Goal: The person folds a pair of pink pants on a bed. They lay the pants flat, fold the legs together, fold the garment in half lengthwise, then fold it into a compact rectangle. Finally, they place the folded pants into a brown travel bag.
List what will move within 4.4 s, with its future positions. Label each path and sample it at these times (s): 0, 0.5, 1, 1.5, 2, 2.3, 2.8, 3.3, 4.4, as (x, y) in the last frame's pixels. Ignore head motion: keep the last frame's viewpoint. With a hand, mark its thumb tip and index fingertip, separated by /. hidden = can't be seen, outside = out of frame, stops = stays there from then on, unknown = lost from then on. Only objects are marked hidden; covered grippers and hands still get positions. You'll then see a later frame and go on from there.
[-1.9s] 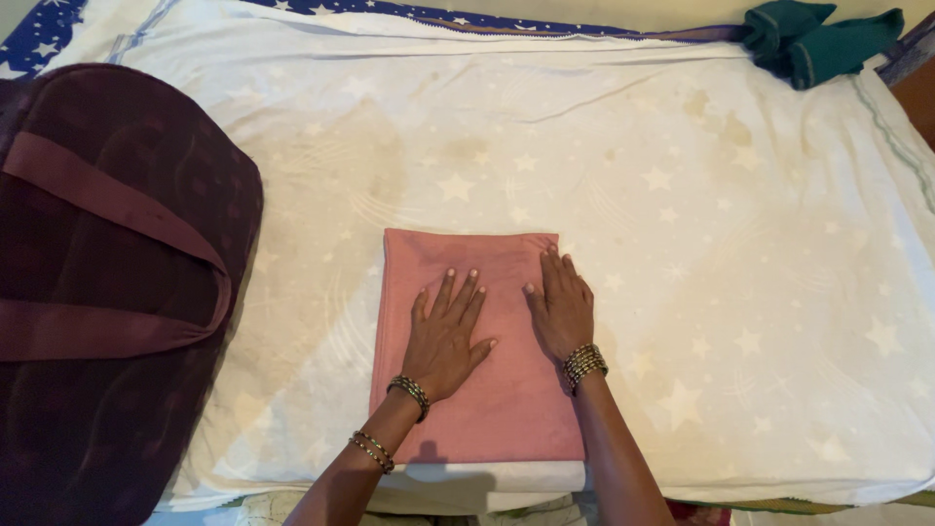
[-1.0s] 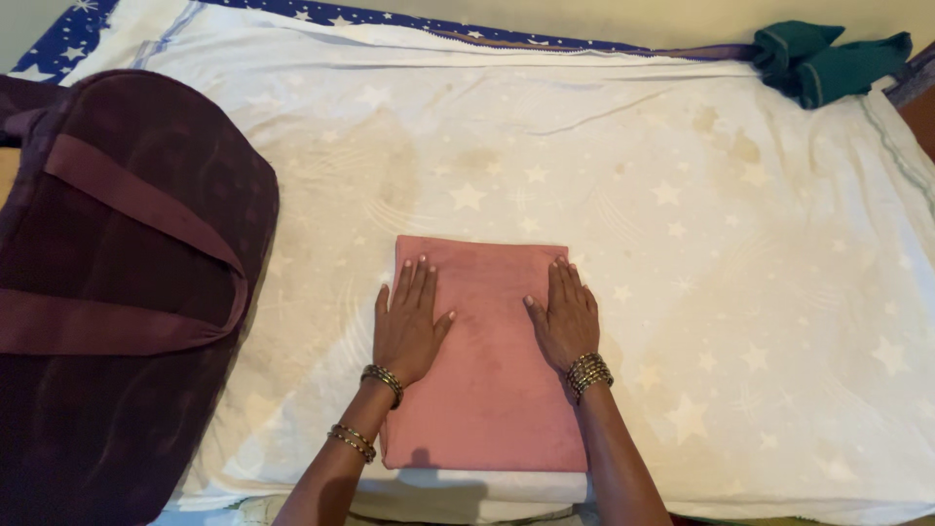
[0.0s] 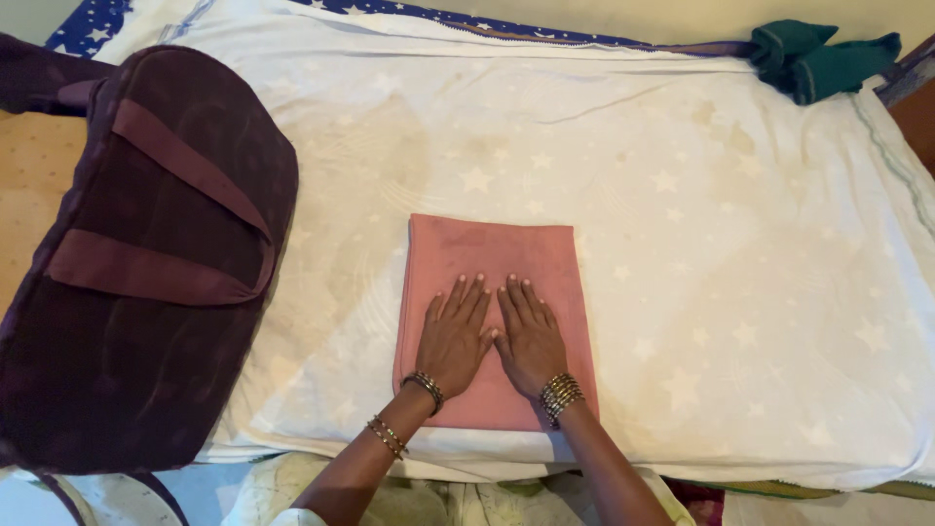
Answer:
left hand: (495, 332)/(487, 288) (476, 329)/(468, 284) (491, 349)/(481, 293) (508, 371)/(487, 303) (499, 354)/(476, 300) (428, 383)/(426, 340) (406, 433)/(397, 390) (398, 426)/(396, 388) (397, 430)/(394, 393)
right hand: (493, 333)/(503, 288) (508, 323)/(523, 281) (499, 327)/(514, 287) (486, 343)/(497, 300) (479, 339)/(495, 295) (519, 375)/(535, 334) (534, 429)/(567, 397) (481, 451)/(501, 398) (560, 415)/(585, 377)

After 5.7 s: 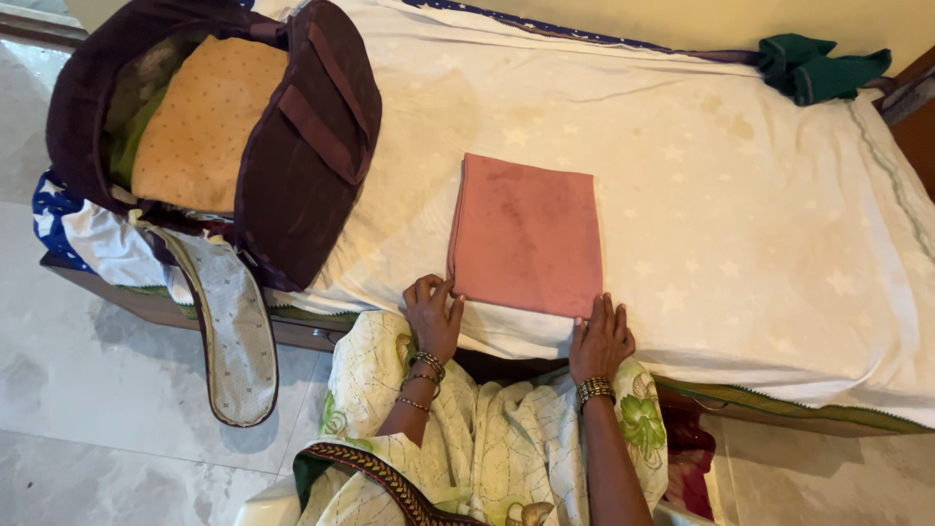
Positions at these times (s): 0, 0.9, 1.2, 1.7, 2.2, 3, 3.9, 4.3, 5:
folded pink pants: (527, 234) (527, 234) (527, 234) (527, 233) (526, 233) (524, 233) (524, 233) (524, 233) (514, 276)
left hand: (461, 298)/(453, 282) (453, 294)/(453, 285) (460, 295)/(455, 285) (452, 295)/(449, 289) (448, 290)/(441, 289) (448, 289)/(438, 279) (489, 259)/(477, 223) (464, 300)/(446, 282) (489, 334)/(510, 334)
right hand: (580, 319)/(601, 296) (581, 320)/(602, 297) (580, 321)/(601, 297) (581, 320)/(602, 296) (581, 320)/(599, 297) (580, 322)/(599, 297) (558, 268)/(584, 246) (582, 308)/(599, 295) (535, 358)/(529, 354)

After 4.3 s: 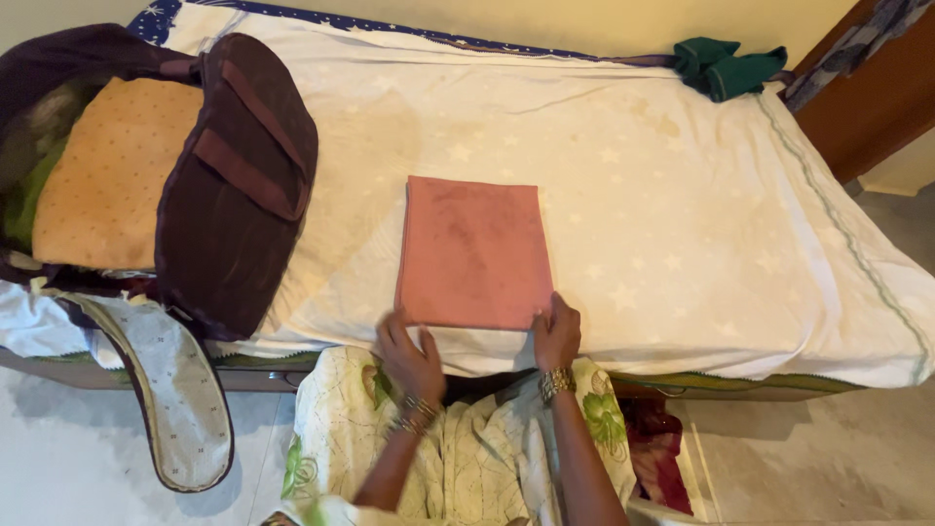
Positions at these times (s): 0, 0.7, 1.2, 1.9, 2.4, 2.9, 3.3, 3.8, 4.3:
folded pink pants: (475, 251) (469, 295) (460, 301) (463, 305) (499, 370) (511, 248) (508, 228) (493, 279) (490, 253)
left hand: (422, 326)/(403, 311) (453, 356)/(475, 352) (434, 362)/(437, 349) (436, 248)/(403, 209) (461, 365)/(482, 305) (464, 185)/(462, 168) (432, 245)/(445, 211) (424, 240)/(407, 233) (439, 189)/(427, 180)
right hand: (541, 316)/(556, 301) (502, 373)/(495, 369) (548, 283)/(540, 280) (528, 287)/(523, 267) (572, 337)/(567, 324) (597, 202)/(588, 175) (595, 261)/(586, 245) (568, 244)/(568, 237) (543, 209)/(558, 186)

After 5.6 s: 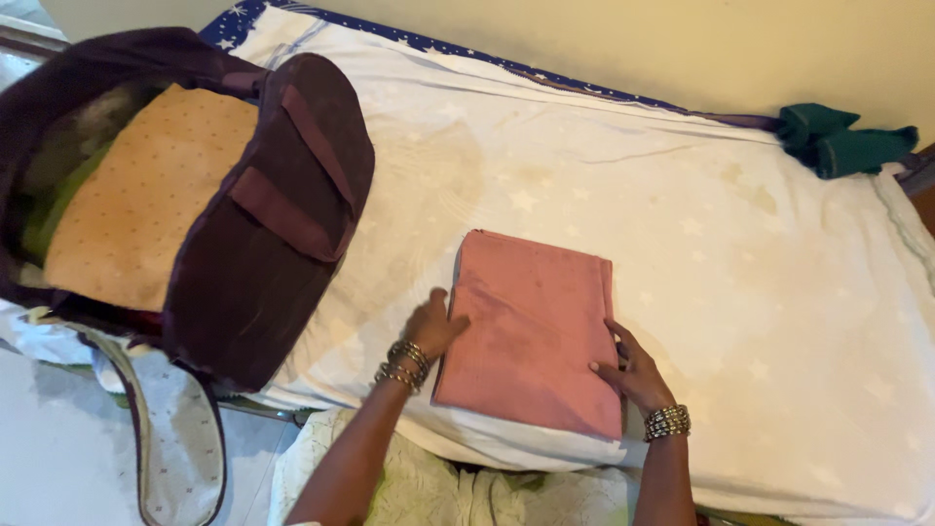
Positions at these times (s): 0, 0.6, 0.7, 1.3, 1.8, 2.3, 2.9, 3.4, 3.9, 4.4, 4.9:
left hand: (468, 323)/(444, 296) (476, 363)/(450, 336) (474, 368)/(449, 335) (480, 328)/(455, 299) (516, 337)/(515, 298) (546, 374)/(541, 322) (544, 385)/(540, 326) (535, 361)/(539, 316) (467, 315)/(435, 285) (479, 363)/(459, 352) (476, 359)/(460, 346)
right hand: (594, 369)/(609, 325) (488, 354)/(492, 316) (481, 344)/(487, 303) (545, 311)/(575, 281) (554, 307)/(585, 282) (547, 340)/(573, 309) (559, 362)/(583, 325) (579, 354)/(592, 329) (604, 324)/(627, 310) (609, 329)/(601, 325) (590, 277)/(595, 244)

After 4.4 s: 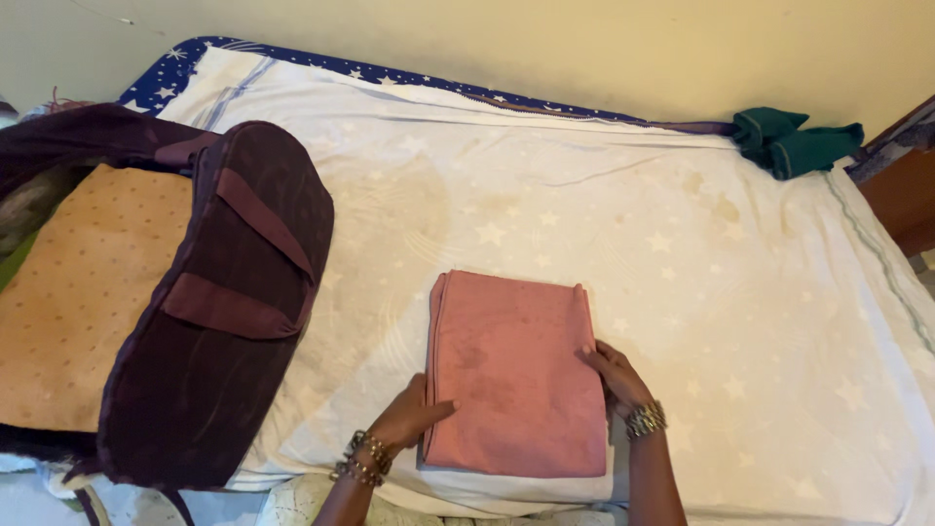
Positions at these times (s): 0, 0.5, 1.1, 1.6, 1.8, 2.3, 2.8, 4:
folded pink pants: (514, 371) (503, 366) (307, 311) (42, 277) (82, 270) (59, 275) (62, 271) (98, 287)
left hand: (454, 405)/(434, 390) (452, 397)/(434, 383) (191, 320)/(192, 264) outside outside (189, 328)/(135, 277) (175, 312)/(103, 260) (181, 160)/(160, 144)
right hand: (584, 351)/(576, 345) (561, 296)/(564, 261) (432, 128)/(420, 99) (195, 116)/(213, 123) (245, 155)/(240, 153) (226, 204)/(232, 192) (182, 194)/(186, 184) (178, 197)/(178, 188)

